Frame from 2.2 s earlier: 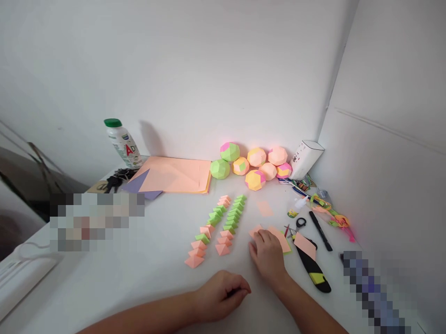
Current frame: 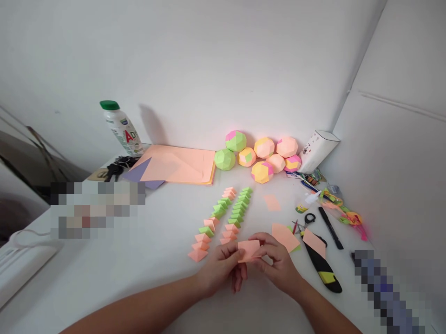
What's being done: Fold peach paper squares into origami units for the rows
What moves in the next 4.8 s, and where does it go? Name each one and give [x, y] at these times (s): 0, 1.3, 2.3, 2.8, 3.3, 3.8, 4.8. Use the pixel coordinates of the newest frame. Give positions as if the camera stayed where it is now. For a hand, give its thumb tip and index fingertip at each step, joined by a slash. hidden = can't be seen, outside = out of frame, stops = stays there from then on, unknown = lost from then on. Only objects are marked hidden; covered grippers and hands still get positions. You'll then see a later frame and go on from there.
left hand: [247, 247]/[246, 263] [251, 257]/[248, 266] [252, 258]/[243, 267] [251, 253]/[246, 271] [253, 260]/[249, 277] [252, 262]/[244, 278] [246, 249]/[245, 258]
right hand: [253, 260]/[253, 265] [252, 250]/[252, 256] [252, 249]/[254, 258] [250, 253]/[255, 263] [247, 263]/[248, 266] [260, 262]/[264, 262] [251, 254]/[248, 260]

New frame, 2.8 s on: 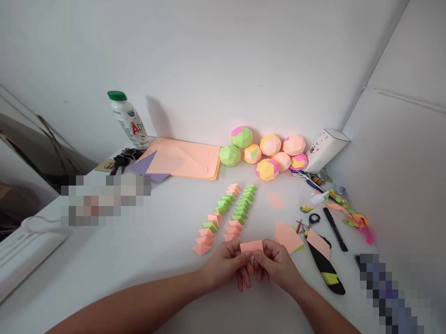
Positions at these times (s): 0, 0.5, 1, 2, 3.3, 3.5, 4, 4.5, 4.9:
peach paper square: [251, 248] [251, 251] [250, 252] [258, 249] [255, 247] [254, 247] [255, 247] [256, 257] [252, 249]
left hand: [255, 251]/[250, 268] [257, 257]/[252, 274] [256, 260]/[247, 274] [250, 247]/[249, 255] [253, 251]/[252, 247] [252, 251]/[252, 247] [250, 248]/[253, 248] [256, 252]/[250, 261] [250, 243]/[246, 257]
right hand: [254, 250]/[258, 260] [250, 260]/[252, 263] [263, 260]/[268, 261] [256, 252]/[252, 258] [259, 250]/[253, 245] [259, 249]/[252, 245] [260, 246]/[250, 244] [261, 247]/[253, 251] [267, 245]/[264, 239]

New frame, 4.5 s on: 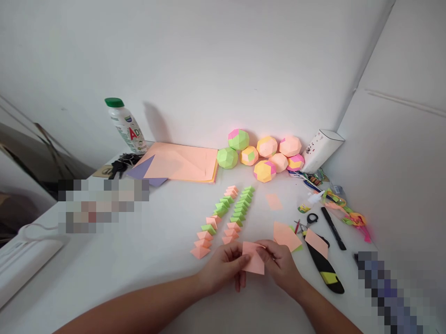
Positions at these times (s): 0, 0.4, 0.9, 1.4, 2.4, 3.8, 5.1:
peach paper square: [254, 258] [250, 250] [248, 246] [250, 248] [248, 247] [248, 260] [253, 250]
left hand: [253, 253]/[248, 262] [248, 244]/[244, 259] [248, 244]/[243, 256] [252, 253]/[249, 260] [254, 256]/[252, 270] [252, 271]/[247, 277] [250, 255]/[245, 266]
right hand: [258, 247]/[251, 252] [265, 246]/[262, 240] [254, 258]/[251, 260] [256, 252]/[255, 258] [255, 252]/[255, 260] [254, 272]/[256, 272] [256, 252]/[253, 246]

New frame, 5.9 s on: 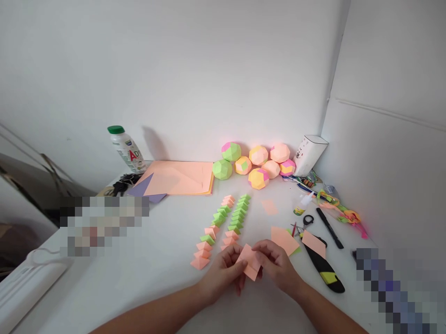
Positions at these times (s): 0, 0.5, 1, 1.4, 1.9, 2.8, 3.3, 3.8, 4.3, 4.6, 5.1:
peach paper square: [249, 261] [244, 254] [243, 255] [246, 259] [248, 266] [245, 255] [246, 253] [246, 253] [246, 251] [246, 252] [247, 258]
left hand: [249, 257]/[245, 262] [242, 245]/[240, 260] [244, 249]/[243, 260] [248, 256]/[241, 264] [246, 255]/[246, 271] [244, 250]/[244, 270] [251, 257]/[249, 271] [248, 255]/[248, 266] [250, 254]/[246, 266] [250, 257]/[247, 270] [251, 264]/[246, 276]
right hand: [256, 252]/[252, 253] [252, 265]/[245, 264] [255, 262]/[246, 259] [254, 258]/[246, 259] [253, 254]/[249, 256] [250, 261]/[249, 265] [250, 257]/[250, 262] [252, 253]/[253, 239] [249, 252]/[256, 265] [250, 254]/[256, 266] [251, 265]/[253, 266]

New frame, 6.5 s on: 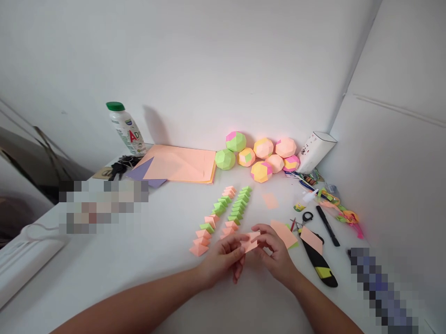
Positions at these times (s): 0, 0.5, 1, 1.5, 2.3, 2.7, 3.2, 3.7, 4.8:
peach paper square: [251, 241] [251, 255] [248, 256] [245, 253] [245, 254] [245, 254] [245, 255] [247, 255] [249, 258]
left hand: [247, 245]/[249, 242] [250, 249]/[244, 257] [249, 253]/[245, 248] [247, 258]/[254, 243] [248, 253]/[255, 259] [248, 252]/[236, 270] [249, 253]/[235, 269] [249, 251]/[241, 262] [247, 248]/[238, 261]
right hand: [256, 247]/[253, 246] [249, 251]/[259, 255] [251, 249]/[255, 256] [251, 254]/[253, 259] [252, 250]/[255, 253] [251, 251]/[255, 255] [251, 252]/[253, 256] stops

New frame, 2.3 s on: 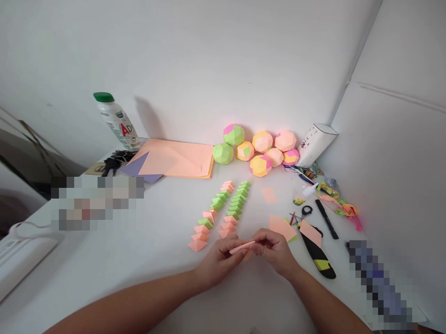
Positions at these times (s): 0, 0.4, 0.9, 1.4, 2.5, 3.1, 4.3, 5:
peach paper square: [244, 249] [244, 249] [244, 250] [247, 250] [249, 252] [247, 256] [248, 257] [246, 253]
left hand: [247, 248]/[254, 254] [247, 247]/[235, 264] [248, 248]/[234, 264] [248, 246]/[240, 257] [246, 243]/[238, 256] [245, 249]/[240, 255] [244, 248]/[237, 254] [243, 248]/[238, 252]
right hand: [251, 245]/[254, 247] [250, 246]/[254, 249] [250, 247]/[252, 250] [250, 245]/[250, 245] [251, 243]/[249, 249] [247, 248]/[246, 253] [247, 250]/[246, 253] [253, 250]/[254, 252]

